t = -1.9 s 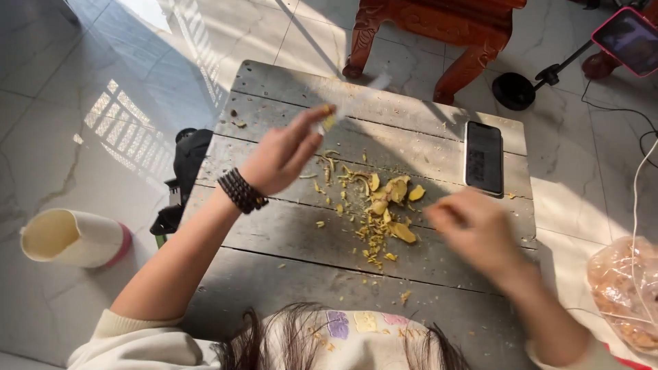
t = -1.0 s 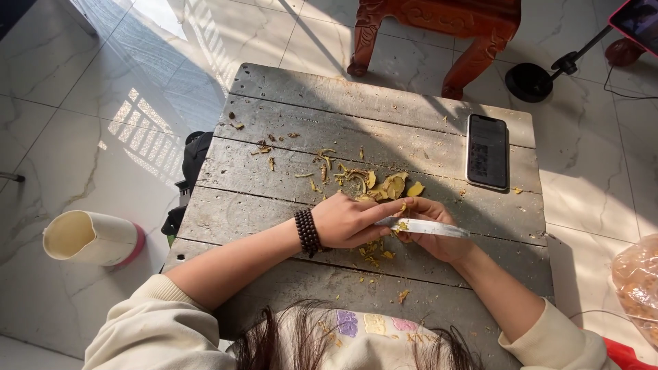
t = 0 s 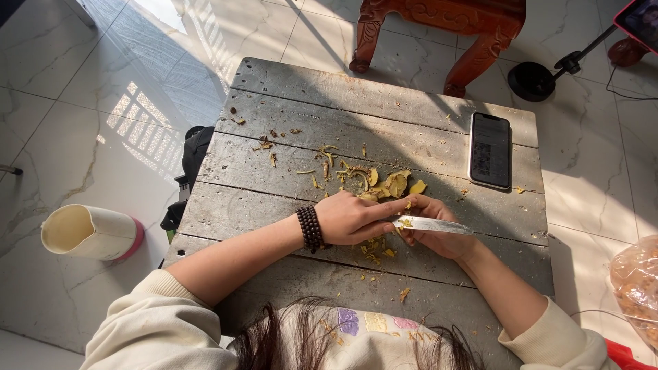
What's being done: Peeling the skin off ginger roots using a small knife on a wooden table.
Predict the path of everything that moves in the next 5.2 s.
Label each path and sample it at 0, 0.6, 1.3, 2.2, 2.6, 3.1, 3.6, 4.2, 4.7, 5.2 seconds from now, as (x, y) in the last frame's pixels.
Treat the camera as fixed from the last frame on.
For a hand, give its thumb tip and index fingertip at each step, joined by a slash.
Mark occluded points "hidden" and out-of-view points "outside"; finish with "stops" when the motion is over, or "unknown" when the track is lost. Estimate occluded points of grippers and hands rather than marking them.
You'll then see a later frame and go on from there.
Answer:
left hand: (388, 225)/(413, 196) (390, 219)/(411, 197) (391, 217)/(405, 174) (391, 227)/(415, 198) (390, 226)/(412, 204) (392, 228)/(415, 206) (393, 231)/(414, 211) (392, 234)/(415, 209) stops
right hand: (429, 225)/(404, 209) (408, 218)/(399, 211) (414, 215)/(403, 206) (437, 229)/(406, 209) (411, 222)/(394, 207) (417, 218)/(400, 203) (414, 222)/(393, 206) (410, 220)/(394, 206) (409, 220)/(400, 212) (407, 214)/(404, 212)

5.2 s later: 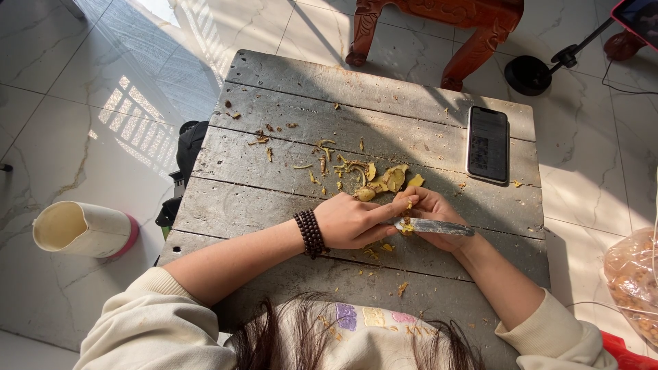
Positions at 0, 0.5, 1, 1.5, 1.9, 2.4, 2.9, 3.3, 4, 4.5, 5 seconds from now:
small knife: (419, 225) (421, 225) (419, 224) (419, 219) (419, 226) (419, 226) (418, 226) (419, 222) (418, 231) (419, 204) (418, 221)
left hand: (392, 228)/(413, 199) (392, 229)/(415, 205) (390, 229)/(413, 197) (389, 224)/(411, 201) (390, 229)/(413, 198) (390, 229)/(413, 201) (390, 228)/(412, 199) (390, 227)/(409, 204) (390, 233)/(413, 206) (389, 215)/(410, 195) (390, 225)/(410, 187)
right hand: (406, 208)/(403, 206) (407, 210)/(404, 204) (408, 207)/(409, 206) (421, 215)/(402, 204) (407, 208)/(405, 205) (408, 209)/(404, 204) (408, 209)/(403, 205) (411, 211)/(403, 205) (404, 212)/(402, 207) (408, 216)/(401, 209) (410, 209)/(405, 197)

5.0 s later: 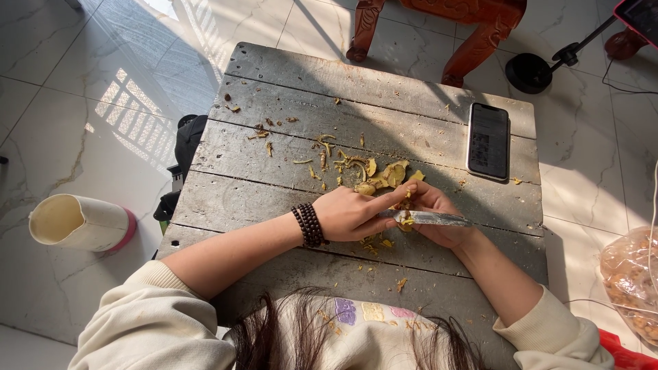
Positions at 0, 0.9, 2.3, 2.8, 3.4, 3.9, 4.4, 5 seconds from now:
small knife: (418, 217) (416, 176) (417, 215) (417, 211) (418, 216) (417, 212) (418, 218) (417, 217)
piece of ginger root: (405, 224) (399, 212) (404, 225) stops
left hand: (391, 221)/(411, 182) (383, 194)/(399, 172) (391, 220)/(412, 185) (389, 217)/(409, 190) stops

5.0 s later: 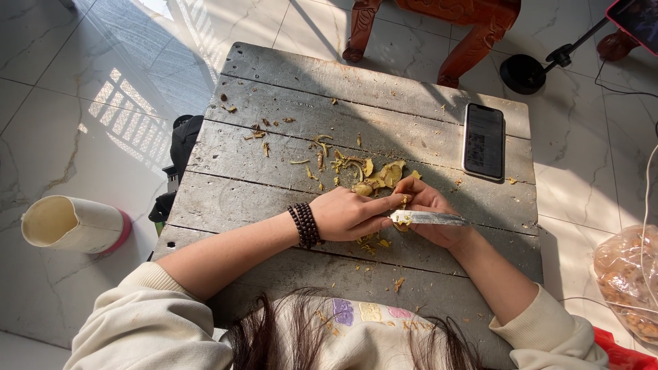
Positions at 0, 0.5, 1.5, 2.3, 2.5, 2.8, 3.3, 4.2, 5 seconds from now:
small knife: (414, 217) (416, 213) (416, 212) (416, 204) (414, 191) (414, 200) (416, 209) (415, 206) (412, 188)
piece of ginger root: (402, 224) (401, 223) (401, 222) (401, 220) (399, 217) (400, 219) (402, 221) (405, 215) (401, 210)
left hand: (385, 219)/(406, 194) (385, 216)/(406, 194) (385, 217)/(407, 195) (384, 211)/(404, 193) (385, 205)/(404, 180) (385, 208)/(405, 186) (386, 216)/(402, 199) (386, 213)/(406, 184) (383, 202)/(400, 178)
right hand: (405, 208)/(399, 191) (416, 209)/(399, 192) (418, 214)/(398, 186) (407, 210)/(397, 188) (406, 205)/(396, 191) (407, 206)/(395, 190) (414, 210)/(395, 195) (409, 204)/(414, 178) (404, 199)/(408, 181)

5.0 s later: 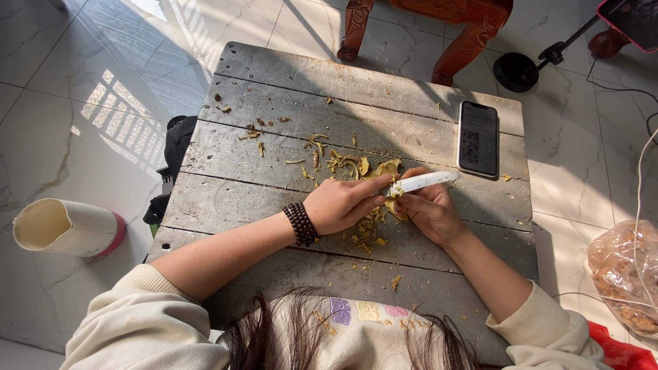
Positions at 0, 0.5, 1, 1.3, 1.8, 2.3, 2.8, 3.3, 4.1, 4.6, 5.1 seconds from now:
small knife: (408, 185) (404, 176) (406, 197) (408, 195) (408, 196) (408, 206) (409, 204) (409, 207) (410, 211) (412, 204) (410, 211)
left hand: (379, 200)/(396, 175) (377, 191)/(388, 162) (383, 207)/(397, 176) (381, 205)/(399, 178) (379, 205)/(397, 178) (382, 210)/(401, 178) (381, 210)/(400, 179) (381, 213)/(401, 180) (381, 215)/(403, 185) stops
right hand: (400, 197)/(404, 179) (402, 194)/(401, 187) (407, 197)/(409, 175) (406, 204)/(405, 174) (406, 201)/(402, 172) (411, 199)/(400, 179) (416, 203)/(400, 182) (424, 206)/(399, 181) (411, 202)/(401, 178) stops

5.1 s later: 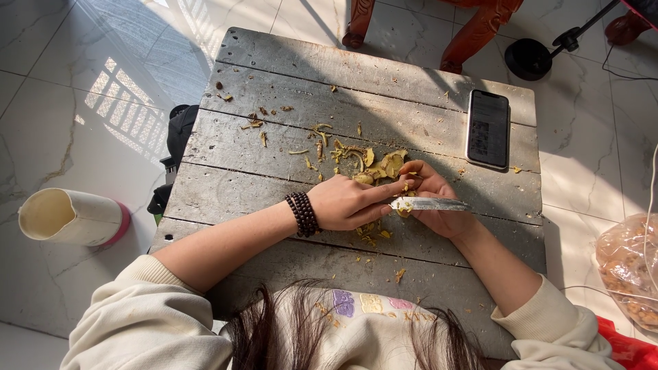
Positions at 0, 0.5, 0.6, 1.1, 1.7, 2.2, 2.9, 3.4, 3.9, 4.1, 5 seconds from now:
small knife: (415, 203) (417, 199) (417, 195) (416, 195) (416, 197) (416, 196) (418, 196) (412, 164) (373, 117) (404, 167) (412, 200)
piece of ginger root: (404, 211) (403, 210) (403, 208) (402, 208) (402, 207) (401, 207) (400, 206) (399, 200) (400, 199) (399, 198) (400, 207)
left hand: (384, 206)/(408, 177) (385, 205)/(407, 183) (384, 202)/(407, 179) (384, 202)/(407, 170) (385, 205)/(409, 178) (384, 202)/(407, 180) (383, 203)/(407, 182) (379, 182)/(399, 155) (356, 152)/(361, 131) (377, 182)/(387, 155) (384, 203)/(409, 176)
right hand: (419, 194)/(404, 171) (422, 195)/(400, 173) (423, 194)/(401, 173) (419, 194)/(404, 180) (416, 195)/(406, 184) (416, 197)/(408, 185) (415, 195)/(410, 186) (410, 196)/(403, 188) (405, 193)/(399, 184) (405, 191)/(400, 183) (411, 193)/(406, 185)

